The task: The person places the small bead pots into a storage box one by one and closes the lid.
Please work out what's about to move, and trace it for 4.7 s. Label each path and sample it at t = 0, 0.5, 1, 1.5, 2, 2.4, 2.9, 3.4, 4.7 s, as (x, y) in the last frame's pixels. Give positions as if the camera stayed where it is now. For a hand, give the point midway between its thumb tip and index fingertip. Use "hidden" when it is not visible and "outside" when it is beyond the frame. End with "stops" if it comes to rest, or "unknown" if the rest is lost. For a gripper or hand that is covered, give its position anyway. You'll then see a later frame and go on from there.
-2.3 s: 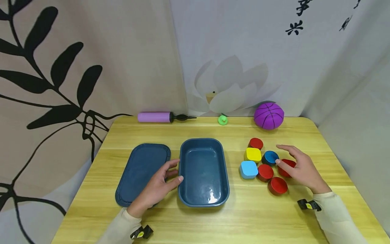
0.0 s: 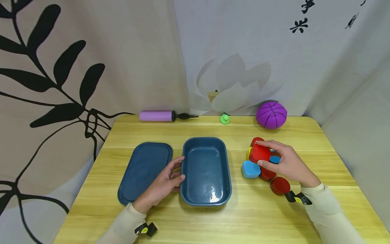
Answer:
red square bead pot: (260, 154) (230, 159) (208, 171) (196, 185) (193, 190) stops
right hand: (253, 152) (223, 158) (199, 171) (188, 188) (185, 193) (186, 189) (202, 171) (234, 154) (267, 156)

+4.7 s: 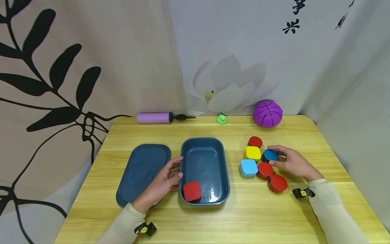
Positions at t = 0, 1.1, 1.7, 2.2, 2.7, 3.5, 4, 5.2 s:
blue round bead pot: (270, 157) (269, 147) (247, 149) (228, 155) (212, 173) (209, 190) (209, 193) (209, 194)
right hand: (264, 154) (263, 146) (242, 148) (222, 156) (204, 173) (202, 194) (201, 193) (245, 153)

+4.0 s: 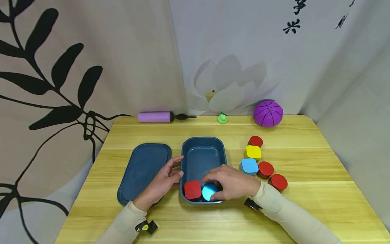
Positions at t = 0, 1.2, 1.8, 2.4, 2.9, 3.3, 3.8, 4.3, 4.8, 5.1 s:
red round bead pot: (278, 182) (278, 182) (278, 182) (278, 182) (283, 177) (277, 167) (252, 155) (223, 155) (202, 161) (195, 167)
right hand: (202, 191) (246, 152) (269, 165) (271, 181) (276, 176) (271, 166) (247, 155) (216, 155) (195, 160) (188, 167)

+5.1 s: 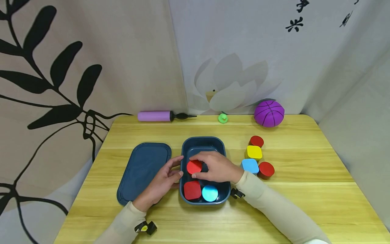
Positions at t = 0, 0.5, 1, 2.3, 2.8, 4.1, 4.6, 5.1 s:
red round bead pot: (266, 170) (266, 170) (266, 170) (266, 170) (266, 170) (266, 171) (272, 164) (260, 158)
right hand: (187, 167) (183, 174) (184, 174) (233, 153) (258, 153) (260, 169) (267, 163) (255, 156)

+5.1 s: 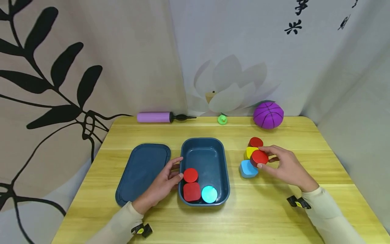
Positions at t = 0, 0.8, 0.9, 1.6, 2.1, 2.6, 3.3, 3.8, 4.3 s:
red round bead pot: (259, 159) (224, 158) (220, 160) (206, 174) (206, 178) stops
right hand: (254, 157) (218, 158) (215, 159) (199, 175) (199, 179) (200, 175) (221, 161) (239, 159) (246, 166)

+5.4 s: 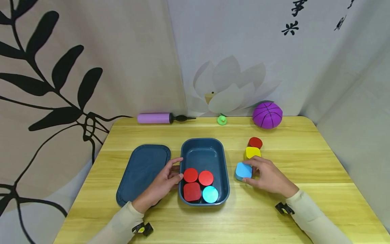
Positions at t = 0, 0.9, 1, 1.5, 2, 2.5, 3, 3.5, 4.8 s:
light blue square bead pot: (244, 171) (234, 156) (231, 155) (216, 151) (199, 152) (190, 160) stops
right hand: (238, 172) (230, 157) (227, 156) (211, 151) (194, 153) (186, 161) (186, 162) (192, 158) (239, 153)

